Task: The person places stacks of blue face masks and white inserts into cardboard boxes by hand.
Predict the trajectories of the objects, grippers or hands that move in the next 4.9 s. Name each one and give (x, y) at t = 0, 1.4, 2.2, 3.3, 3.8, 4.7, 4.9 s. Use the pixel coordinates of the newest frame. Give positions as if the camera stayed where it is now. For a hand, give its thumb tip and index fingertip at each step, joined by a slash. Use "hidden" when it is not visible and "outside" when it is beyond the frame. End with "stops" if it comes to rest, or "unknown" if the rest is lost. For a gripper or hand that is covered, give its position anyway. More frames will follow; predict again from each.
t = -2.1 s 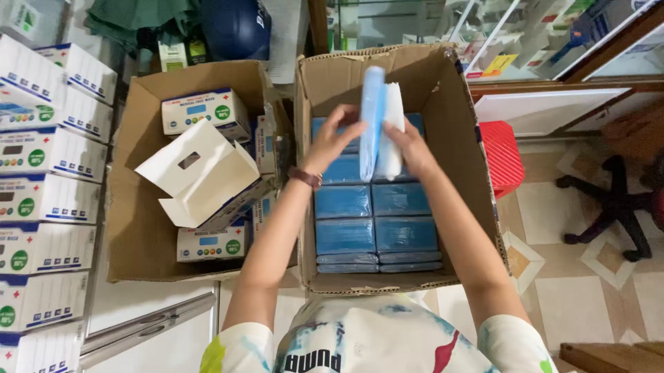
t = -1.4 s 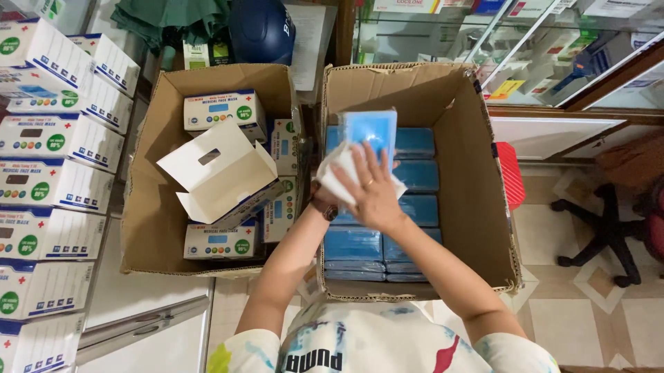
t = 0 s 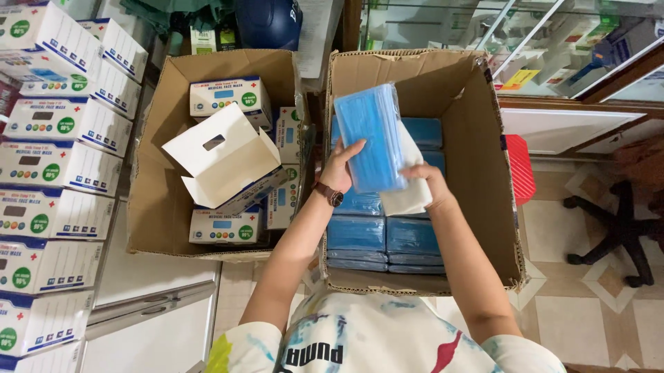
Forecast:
folded white cloth: (409, 176) (414, 139) (404, 159) (411, 170) (409, 172) (507, 182) (507, 174)
wrapped pack of blue masks: (370, 138) (380, 144) (243, 134) (274, 171) (276, 174) (248, 176) (248, 176)
left hand: (360, 143)/(361, 125) (370, 150)/(373, 130) (234, 140)/(226, 120) (260, 162)/(264, 162) (270, 157)/(266, 163) (428, 152)/(432, 144) (420, 160)/(423, 154)
right hand: (406, 175)/(392, 149) (405, 135)/(411, 118) (398, 153)/(396, 148) (403, 164)/(408, 157) (402, 166)/(405, 160) (514, 173)/(510, 165) (511, 167)/(507, 159)

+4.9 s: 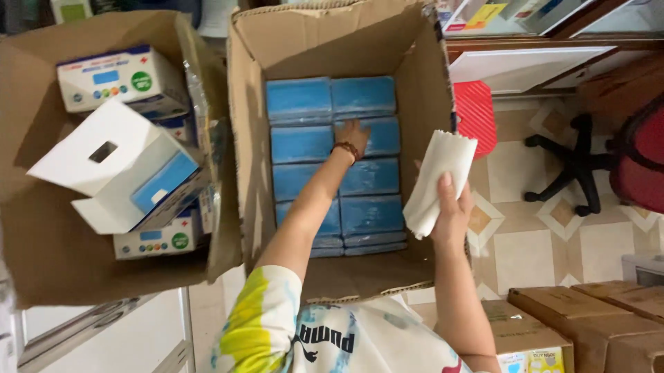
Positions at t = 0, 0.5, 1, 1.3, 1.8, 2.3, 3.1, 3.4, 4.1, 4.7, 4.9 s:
folded white cloth: (440, 180) (442, 173) (435, 177) (395, 178) (255, 242) (242, 173) (325, 205) (337, 199) (276, 247) (339, 172) (299, 160)
wrapped pack of blue masks: (370, 137) (366, 133) (379, 124) (312, 220) (225, 223) (251, 216) (257, 201) (255, 192) (219, 177) (293, 191) (282, 208)
left hand: (364, 137)/(368, 129) (363, 165)/(369, 124) (370, 130)/(377, 100) (291, 171)/(346, 157) (205, 173)/(280, 145) (235, 161)/(274, 132) (259, 179)/(239, 134) (263, 173)/(278, 143) (242, 166)/(246, 136) (293, 183)/(302, 145) (272, 187)/(305, 145)
right hand: (443, 175)/(441, 159) (453, 166)/(448, 147) (445, 170)/(440, 150) (389, 183)/(394, 148) (264, 265)/(223, 255) (243, 195)/(221, 165) (310, 227)/(311, 176) (333, 212)/(321, 168) (279, 270)/(268, 226) (327, 186)/(327, 159) (293, 188)/(285, 160)

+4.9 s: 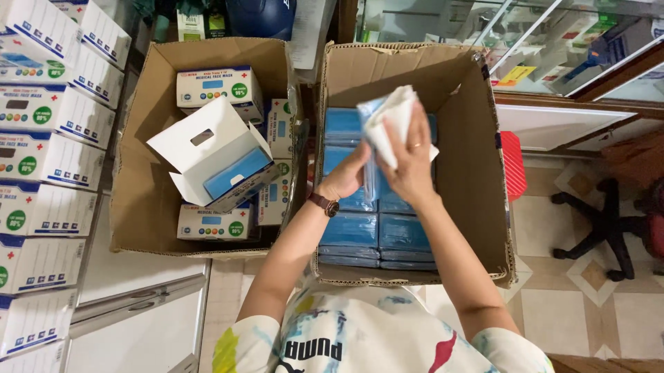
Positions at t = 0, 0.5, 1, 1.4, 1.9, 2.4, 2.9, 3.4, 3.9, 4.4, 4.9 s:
folded white cloth: (392, 124) (370, 161) (376, 157) (376, 161) (376, 167) (374, 169) (380, 162) (468, 147) (452, 159) (442, 164) (455, 152)
wrapped pack of blue masks: (382, 150) (342, 106) (262, 93) (237, 152) (258, 163) (252, 166) (254, 166) (235, 175) stops
wrapped pack of blue masks: (342, 123) (342, 123) (342, 123) (342, 123) (342, 123) (342, 123) (342, 123) (342, 123) (342, 123) (374, 109) (446, 89)
left hand: (364, 145)/(386, 126) (333, 120)/(349, 106) (248, 109)/(238, 89) (233, 152)/(228, 136) (253, 162)/(248, 153) (263, 157)/(251, 153) (263, 154)/(254, 165) (380, 101)/(372, 105) (381, 134)/(369, 131) (358, 127)/(360, 136) (406, 114)/(408, 115)
right hand: (378, 151)/(385, 120) (375, 184)/(352, 164) (386, 177)/(369, 156) (385, 180)/(370, 159) (387, 187)/(369, 165) (386, 188)/(369, 166) (387, 184)/(375, 160) (470, 147)/(479, 128) (457, 154)/(458, 144) (451, 156)/(446, 149) (461, 144)/(460, 137)

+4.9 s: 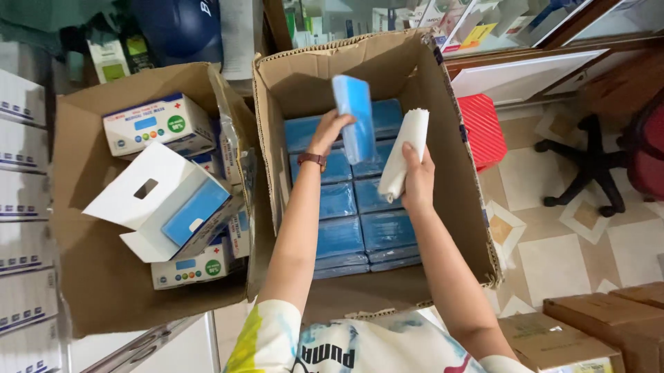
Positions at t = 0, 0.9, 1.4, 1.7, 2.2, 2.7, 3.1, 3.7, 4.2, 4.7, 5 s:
folded white cloth: (405, 153) (305, 209) (346, 176) (330, 198) (368, 199) (378, 173) (320, 200) (381, 160) (374, 177) (367, 180) (367, 180)
wrapped pack of blue masks: (355, 119) (325, 181) (322, 200) (308, 187) (328, 174) (289, 177) (323, 170) (332, 186) (263, 187) (154, 217) (187, 214)
left hand: (351, 116)/(355, 115) (294, 158)/(341, 148) (307, 164)/(334, 151) (299, 160)/(324, 148) (310, 169)/(303, 137) (299, 174)/(308, 146) (290, 165)/(334, 154) (342, 192)/(345, 157) (268, 185)/(262, 149) (162, 213)/(152, 201) (183, 213)/(177, 206)
right hand: (407, 146)/(407, 134) (293, 239)/(282, 207) (333, 196)/(347, 160) (316, 219)/(332, 174) (362, 200)/(355, 166) (369, 189)/(385, 149) (316, 220)/(301, 195) (374, 160)/(381, 141) (373, 171)/(370, 147) (360, 173)/(364, 151) (361, 174)/(363, 154)

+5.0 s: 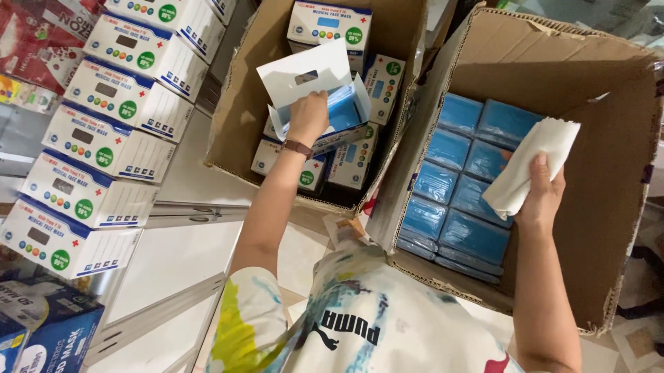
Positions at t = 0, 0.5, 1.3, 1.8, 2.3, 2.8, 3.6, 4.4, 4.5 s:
folded white cloth: (531, 166) (531, 166) (523, 167) (561, 173) (621, 248) (604, 252) (599, 240) (502, 161) (501, 164)
wrapped pack of blue masks: (332, 110) (328, 114) (322, 121) stops
wrapped pack of blue masks: (508, 122) (508, 122) (508, 122) (508, 122) (508, 122) (508, 122) (536, 149) (483, 137) (481, 134)
left hand: (322, 109)/(322, 100) (325, 111)/(329, 105) (355, 127)/(345, 126) (352, 131)/(345, 119) (512, 139)/(508, 130) (484, 132)/(465, 120) (542, 131)/(542, 117) (462, 120)/(502, 126) (455, 113)/(493, 118)
right hand: (537, 155)/(539, 141) (538, 153)/(539, 141) (529, 155)/(529, 142) (580, 162)/(566, 148) (645, 245)/(636, 230) (633, 248)/(602, 230) (611, 235)/(607, 217) (501, 155)/(518, 130) (490, 166)/(513, 138)

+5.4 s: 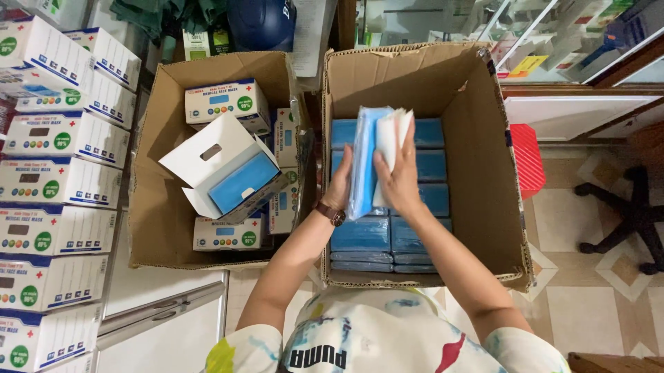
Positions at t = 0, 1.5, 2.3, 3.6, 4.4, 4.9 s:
folded white cloth: (390, 147) (351, 175) (386, 154) (393, 168) stops
wrapped pack of blue masks: (366, 161) (354, 134) (364, 145) (246, 170) stops
left hand: (344, 149)/(374, 138) (328, 142)/(361, 140) (353, 144)/(362, 127) (239, 163)/(236, 151) (263, 168)/(258, 159) (253, 173)/(258, 157)
right hand: (376, 152)/(396, 118) (343, 204)/(331, 170) (375, 155)/(383, 126) (382, 164)/(383, 154) stops

